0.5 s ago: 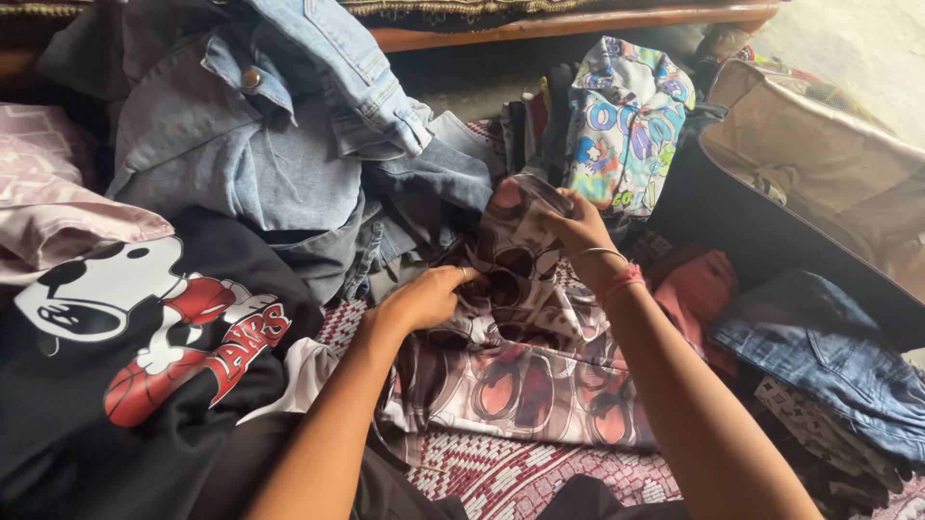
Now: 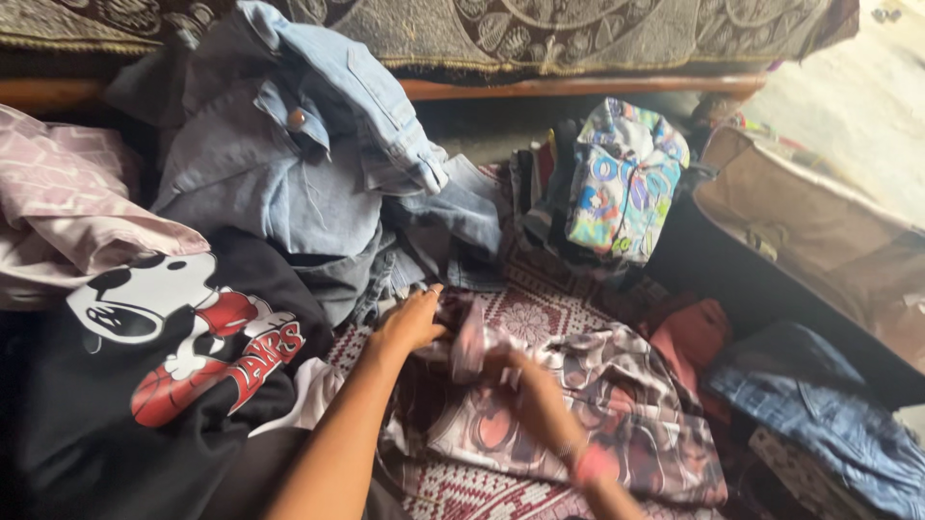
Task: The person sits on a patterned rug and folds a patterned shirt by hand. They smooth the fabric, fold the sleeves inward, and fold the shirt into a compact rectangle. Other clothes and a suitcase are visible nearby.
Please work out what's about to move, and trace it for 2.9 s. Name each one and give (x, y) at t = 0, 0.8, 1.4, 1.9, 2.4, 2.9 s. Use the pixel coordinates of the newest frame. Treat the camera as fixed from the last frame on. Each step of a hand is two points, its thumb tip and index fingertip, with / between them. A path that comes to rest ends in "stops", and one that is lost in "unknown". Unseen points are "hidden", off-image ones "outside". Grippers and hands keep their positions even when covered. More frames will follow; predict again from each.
brown and pink patterned shirt: (564, 404) (545, 394) (569, 393) (545, 394) (546, 395) (534, 408)
left hand: (438, 326)/(440, 283) (416, 287)/(411, 279) (465, 382)/(442, 366) (427, 341)/(433, 307) (409, 359)/(416, 306) (391, 365)/(408, 309)
right hand: (493, 383)/(485, 355) (435, 444)/(428, 411) (711, 344)/(702, 337) (658, 353)/(665, 353) (676, 335)/(667, 337) (738, 429)/(735, 433)

